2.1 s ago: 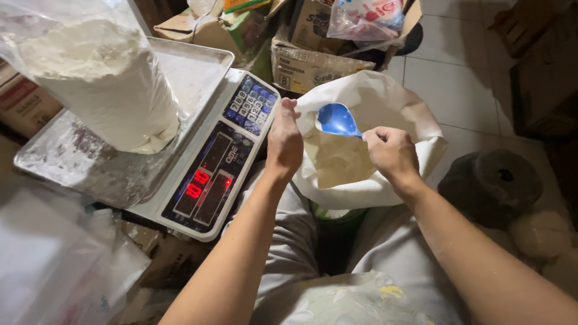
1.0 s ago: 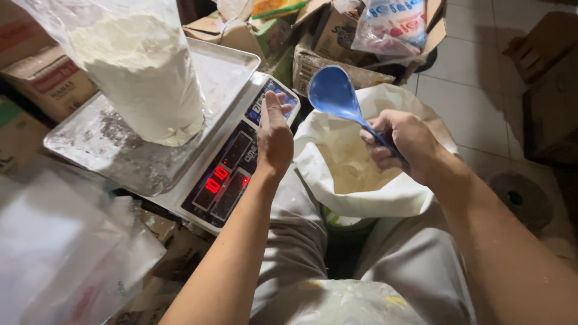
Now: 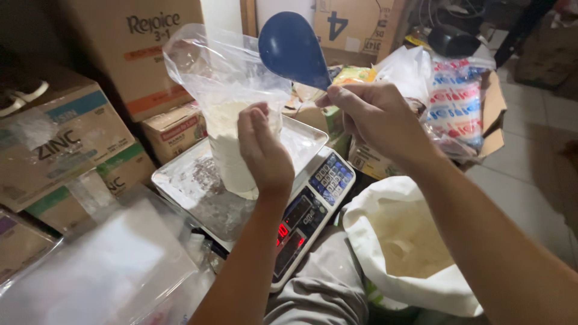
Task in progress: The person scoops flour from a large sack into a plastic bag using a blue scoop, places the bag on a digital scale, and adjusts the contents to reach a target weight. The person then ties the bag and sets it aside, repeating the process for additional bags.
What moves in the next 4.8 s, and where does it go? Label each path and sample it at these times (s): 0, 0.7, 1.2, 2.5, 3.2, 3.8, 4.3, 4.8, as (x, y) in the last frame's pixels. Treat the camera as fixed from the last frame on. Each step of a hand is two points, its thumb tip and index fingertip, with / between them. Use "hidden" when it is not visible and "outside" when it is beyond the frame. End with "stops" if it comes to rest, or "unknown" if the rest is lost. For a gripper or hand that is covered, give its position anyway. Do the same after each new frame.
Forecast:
blue plastic scoop: (296, 54) (229, 109) (230, 98) (335, 137) (433, 218) (451, 209) (430, 227) (354, 205)
clear plastic bag of flour: (231, 135) (253, 143) (250, 141) (239, 143) stops
left hand: (256, 113)/(269, 108) (199, 128)/(202, 118) (202, 126)/(202, 117) (300, 172)/(298, 172) (347, 188)/(356, 187) (370, 189)/(376, 192) (379, 193)/(378, 196) (350, 204)/(327, 196)
right hand: (334, 92)/(321, 107) (259, 99)/(263, 99) (274, 87)/(277, 94) (386, 138)/(378, 151) (463, 241)/(461, 240) (459, 260)/(461, 241) (445, 258)/(441, 251) (391, 237)/(383, 247)

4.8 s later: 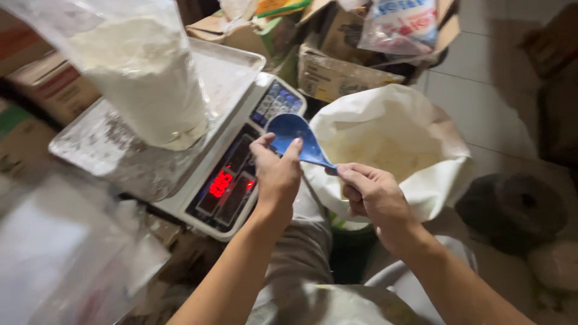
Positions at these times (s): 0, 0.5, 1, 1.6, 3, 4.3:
blue plastic scoop: (296, 140) (121, 185) (11, 229) outside outside outside
clear plastic bag of flour: (143, 79) (143, 79) (143, 79) (143, 79) (164, 74) (170, 81)
left hand: (298, 139)/(273, 135) (145, 195)/(109, 186) (59, 230)/outside (41, 247)/(41, 235) outside outside
right hand: (342, 168)/(335, 180) (201, 193)/(197, 202) (82, 224)/(84, 227) (74, 253)/(75, 245) outside outside

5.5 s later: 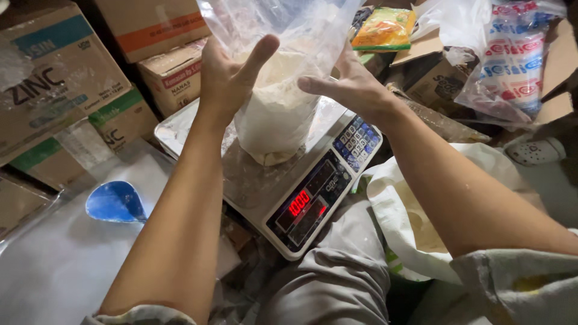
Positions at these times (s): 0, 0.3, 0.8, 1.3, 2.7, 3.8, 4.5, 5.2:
clear plastic bag of flour: (275, 107) (276, 112) (277, 120) (282, 128) (290, 118) (275, 124) (283, 128) (281, 119)
left hand: (274, 45)/(247, 32) (280, 34)/(265, 51) (282, 27)/(279, 40) (308, 52)/(285, 39) (286, 60)/(295, 68) (301, 41)/(308, 38) (302, 82)/(282, 55) (287, 49)/(293, 67)
right hand: (301, 86)/(316, 30) (281, 86)/(283, 77) (270, 76)/(268, 48) (288, 55)/(277, 46) outside (288, 58)/(275, 50) (283, 25)/(277, 41) (299, 23)/(296, 31)

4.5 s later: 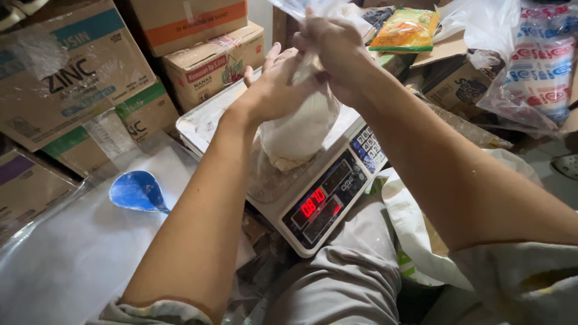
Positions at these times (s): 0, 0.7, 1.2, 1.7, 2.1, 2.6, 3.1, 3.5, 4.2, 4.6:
clear plastic bag of flour: (300, 125) (299, 116) (296, 130) (299, 123) (301, 124) (303, 129) (304, 125) (300, 125) (350, 179) (436, 183)
left hand: (325, 79)/(306, 51) (312, 45)/(316, 64) (314, 51)/(314, 51) (318, 62)/(311, 77) (324, 60)/(314, 86) (314, 82)/(318, 83) (310, 88)/(313, 74) (306, 85)/(311, 80) (385, 84)/(390, 87) (393, 78)/(394, 82)
right hand: (309, 21)/(302, 36) (326, 19)/(322, 28) (314, 76)/(270, 40) (336, 62)/(318, 43) (334, 66)/(340, 61) (333, 81)/(351, 73) (345, 88)/(355, 89) (348, 96)/(336, 109) (404, 102)/(381, 100) (406, 112)/(397, 108)

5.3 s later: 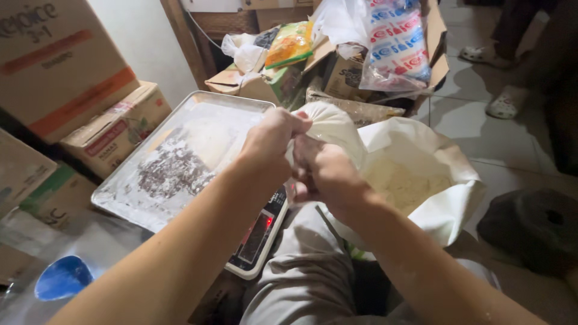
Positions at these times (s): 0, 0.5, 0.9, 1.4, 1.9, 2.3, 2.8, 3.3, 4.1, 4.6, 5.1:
clear plastic bag of flour: (332, 134) (303, 191) (301, 213) (291, 242) (273, 243) (284, 254) (270, 246) (268, 251) (283, 231) stops
left hand: (305, 120)/(307, 116) (304, 147)/(310, 146) (308, 170)/(307, 162) (294, 187)/(280, 186) (272, 185)/(266, 182) (267, 207)/(264, 174) (257, 198)/(259, 184) (253, 182)/(222, 178) (257, 181)/(255, 173) (268, 189)/(264, 183) (264, 182)/(267, 181)
right hand: (301, 136)/(298, 159) (313, 155)/(311, 156) (318, 160)/(307, 174) (298, 173)/(285, 186) (285, 194)/(277, 182) (268, 189)/(269, 173) (272, 189)/(269, 179) (263, 181)/(286, 168) (275, 182)/(282, 155) (279, 179)/(299, 148) (276, 186)/(264, 169)

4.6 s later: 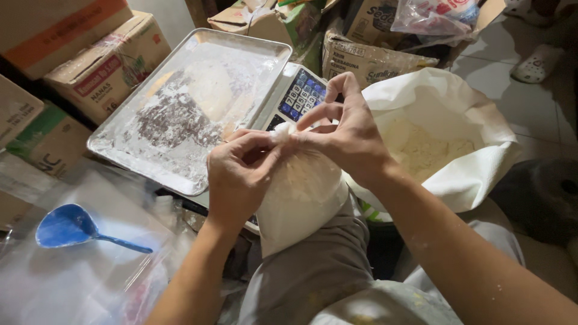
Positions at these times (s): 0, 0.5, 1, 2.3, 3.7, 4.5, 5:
clear plastic bag of flour: (301, 194) (302, 194) (299, 198) (301, 193) (307, 190) (313, 207) (267, 166)
left hand: (285, 147)/(280, 140) (282, 139)/(285, 138) (272, 131)/(278, 137) (290, 147)/(296, 127) (297, 128)/(300, 133) (300, 133)/(305, 146) (332, 164)/(325, 177)
right hand: (298, 136)/(322, 100) (294, 144)/(282, 123) (289, 153)/(284, 139) (288, 126)/(286, 145) (304, 146)/(302, 128) (267, 149)/(275, 138) (272, 125)/(284, 138)

